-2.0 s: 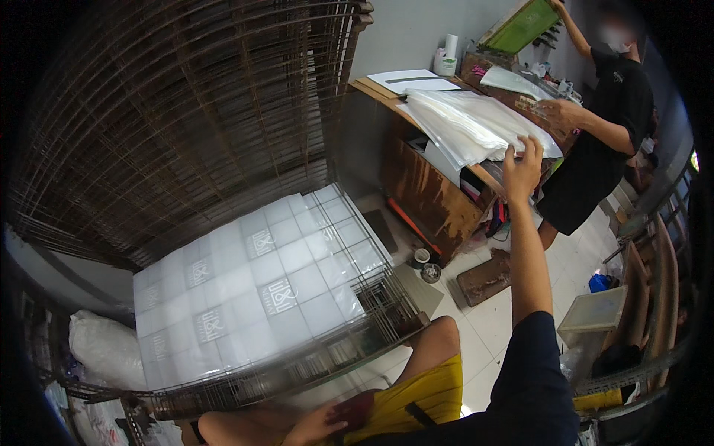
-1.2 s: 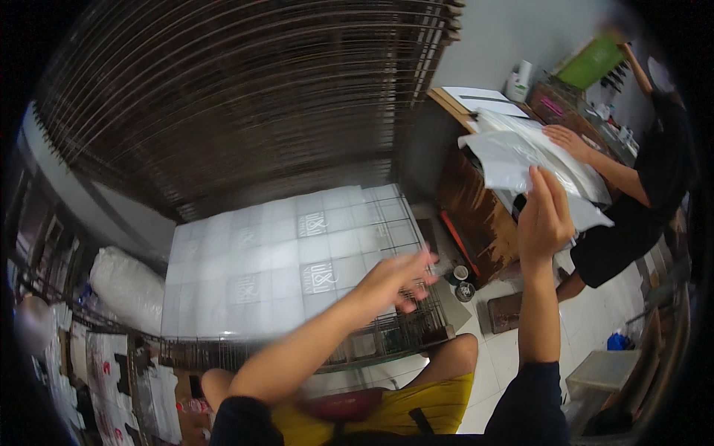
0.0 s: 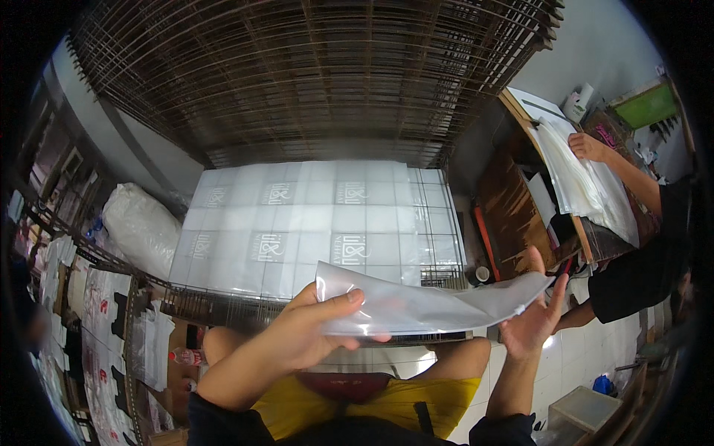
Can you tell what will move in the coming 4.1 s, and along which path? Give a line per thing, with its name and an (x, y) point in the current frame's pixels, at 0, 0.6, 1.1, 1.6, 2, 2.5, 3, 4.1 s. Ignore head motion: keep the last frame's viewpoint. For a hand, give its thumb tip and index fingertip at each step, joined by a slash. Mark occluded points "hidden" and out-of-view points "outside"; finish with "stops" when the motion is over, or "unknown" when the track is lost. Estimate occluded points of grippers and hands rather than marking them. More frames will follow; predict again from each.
frosted plastic bag with white logo: (415, 306) (434, 201) (438, 205) (424, 219) (418, 212) stops
left hand: (356, 291)/(376, 288) (394, 141)/(395, 145) (400, 253)/(389, 242) (392, 263)/(388, 256) (386, 257)/(381, 250) (384, 260)/(378, 254) (350, 298)/(340, 287) (297, 28)/outside
right hand: (568, 274)/(533, 266) (519, 146)/(509, 151) (499, 252)/(498, 238) (472, 263)/(471, 257) (468, 257)/(469, 249) (466, 256)/(468, 248) (463, 256)/(466, 249) (478, 336)/(485, 333)

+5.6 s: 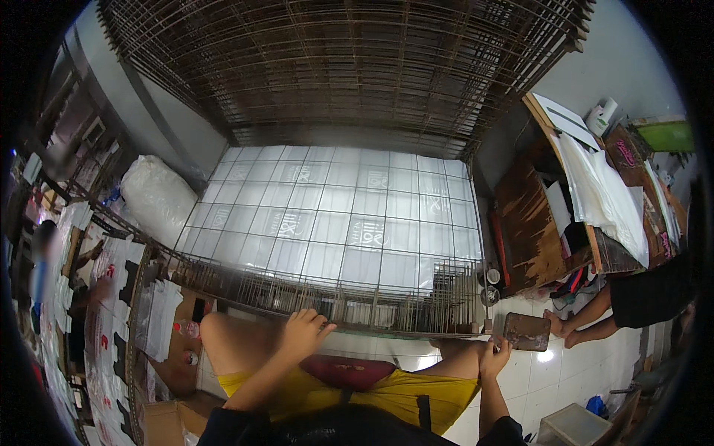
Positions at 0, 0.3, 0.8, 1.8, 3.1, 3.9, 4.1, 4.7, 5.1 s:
frosted plastic bag with white logo: hidden hidden hidden hidden hidden hidden (615, 183) (628, 192) (602, 178)
left hand: (333, 328)/(324, 322) (338, 332)/(328, 324) (350, 331)/(333, 319) (350, 331)/(333, 315) (350, 332)/(327, 321) (341, 330)/(319, 324) (341, 331)/(319, 324) (345, 332)/(323, 324) (354, 329)/(337, 313)
right hand: (493, 340)/(497, 339) (492, 338)/(498, 335) (493, 334)/(495, 333) (492, 333)/(493, 333) (489, 334)/(494, 330) (616, 202)/(630, 190) (607, 195)/(620, 179) (662, 192)/(664, 184) (640, 80)/(618, 25)

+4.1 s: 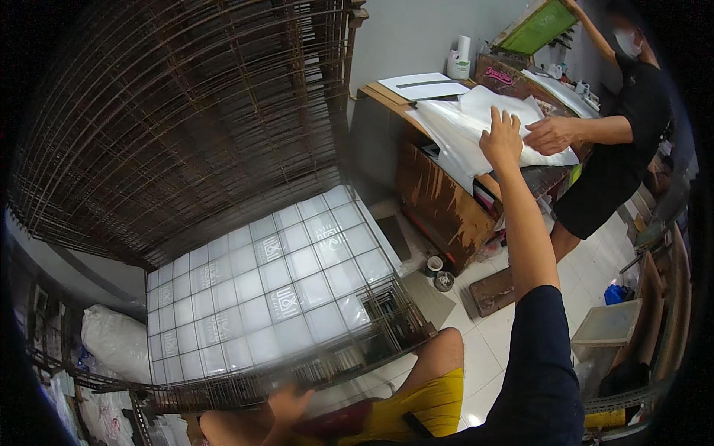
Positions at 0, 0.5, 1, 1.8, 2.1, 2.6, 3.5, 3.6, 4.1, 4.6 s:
frosted plastic bag with white logo: (491, 115) (507, 115) (445, 134) (115, 362) (112, 357) (124, 319) (173, 292) stops
left hand: (313, 393)/(292, 395) (317, 391)/(296, 393) (317, 387)/(297, 380) (348, 426)/(342, 415) (345, 421)/(339, 409) (347, 418)/(343, 406) (333, 420)/(328, 411) (332, 420)/(327, 411) (331, 419)/(327, 409) (343, 425)/(339, 413)
right hand: (489, 132)/(494, 107) (545, 89)/(544, 79) outside (79, 305)/(79, 310) (71, 306)/(71, 315) (148, 286)/(142, 271) (206, 284)/(205, 272) (207, 283)/(207, 271) (208, 283)/(209, 273) (212, 288)/(210, 277)

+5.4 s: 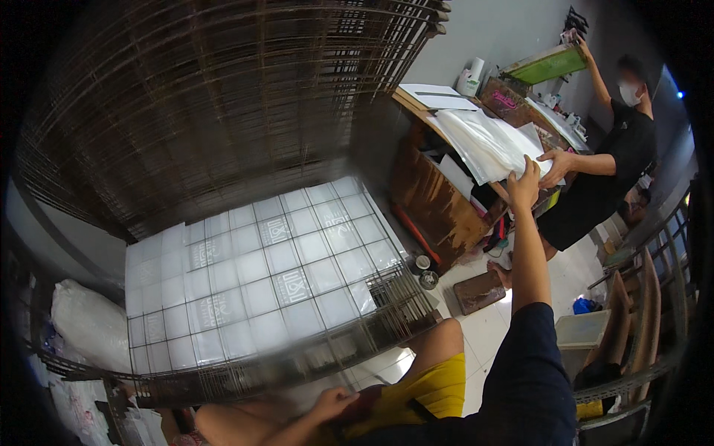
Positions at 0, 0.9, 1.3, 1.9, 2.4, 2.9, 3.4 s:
frosted plastic bag with white logo: (508, 142) (497, 151) (340, 223) (313, 348) (220, 281) (205, 256) (212, 250)
left hand: (358, 397)/(342, 404) (378, 371)/(386, 376) (275, 337)/(340, 330) (257, 382)/(256, 366) (151, 314)/(143, 296) (170, 292)/(163, 287) (264, 383)/(256, 350)
right hand: (516, 171)/(525, 160) (533, 39)/(517, 7) (386, 131)/(324, 85) (409, 265)/(375, 244) (323, 234)/(300, 213) (270, 254)/(267, 237) (267, 250)/(262, 237)

